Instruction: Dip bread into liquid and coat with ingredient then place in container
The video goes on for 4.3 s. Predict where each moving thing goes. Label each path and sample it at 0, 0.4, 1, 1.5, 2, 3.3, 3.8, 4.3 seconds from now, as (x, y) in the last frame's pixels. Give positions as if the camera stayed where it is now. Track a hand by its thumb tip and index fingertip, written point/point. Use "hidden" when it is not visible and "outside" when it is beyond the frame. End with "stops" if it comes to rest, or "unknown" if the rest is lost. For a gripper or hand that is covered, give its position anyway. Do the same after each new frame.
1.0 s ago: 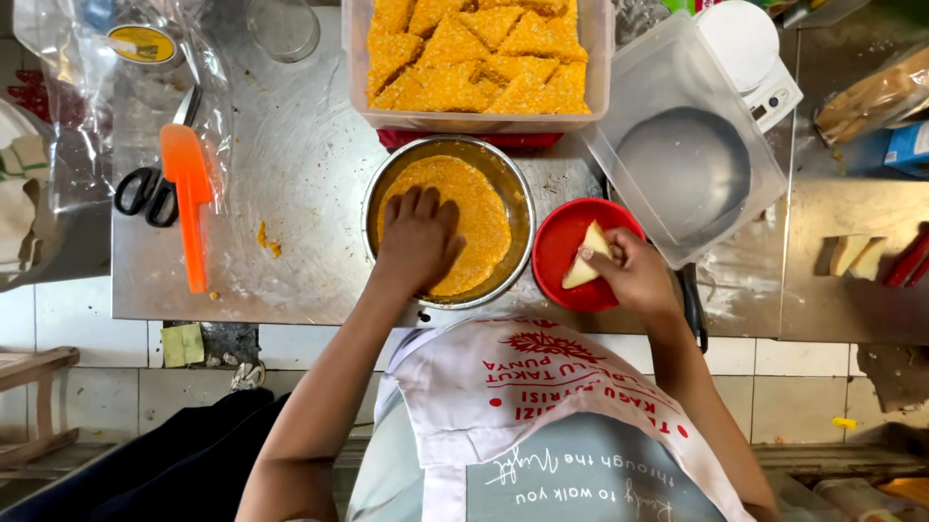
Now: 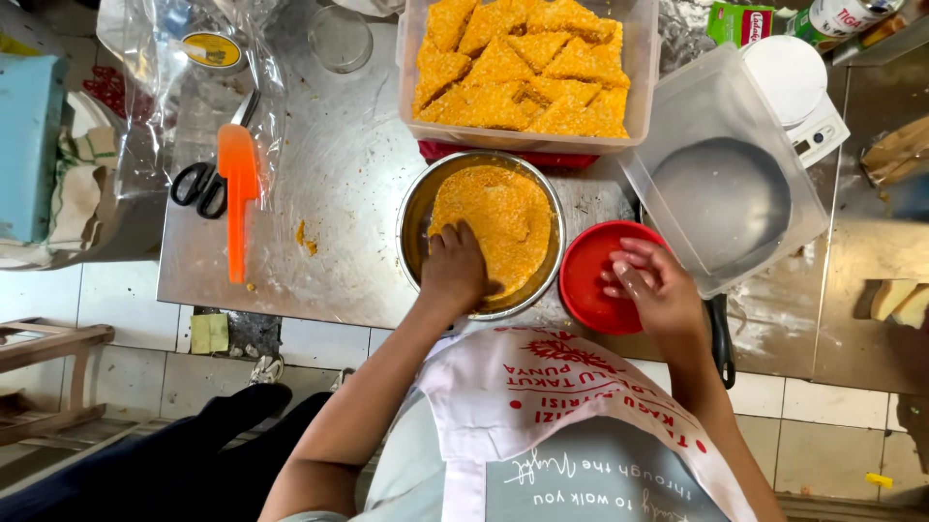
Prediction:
left hand: (506, 283)/(463, 220) (514, 246)/(469, 194) (490, 269)/(474, 236) (510, 249)/(535, 204) (494, 251)/(490, 226) (491, 218)/(490, 170) (506, 267)/(489, 194) (505, 242)/(501, 203)
right hand: (620, 267)/(624, 241) (619, 282)/(620, 261) (620, 283)/(619, 268) (622, 282)/(619, 270) (620, 282)/(619, 270) (615, 282)/(612, 268) (611, 282)/(608, 268) (607, 278)/(602, 264)

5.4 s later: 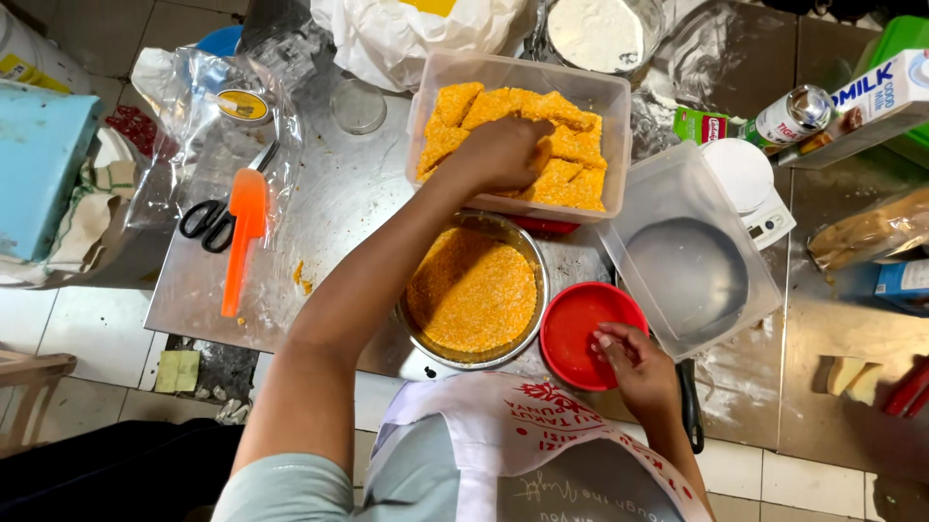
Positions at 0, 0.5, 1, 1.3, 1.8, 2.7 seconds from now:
triangular bread slice: (540, 148) (532, 156) (516, 151) (506, 148) (491, 143) (491, 143)
left hand: (528, 166)/(547, 135) (535, 159)/(542, 156) (569, 192)/(557, 151) (560, 207)/(547, 142) (477, 337)/(485, 322) (416, 366)/(421, 330)
right hand: (605, 342)/(602, 328) (596, 336)/(592, 322) (581, 331)/(583, 317) (582, 337)/(586, 319) (574, 351)/(576, 335) (522, 316)/(534, 296)

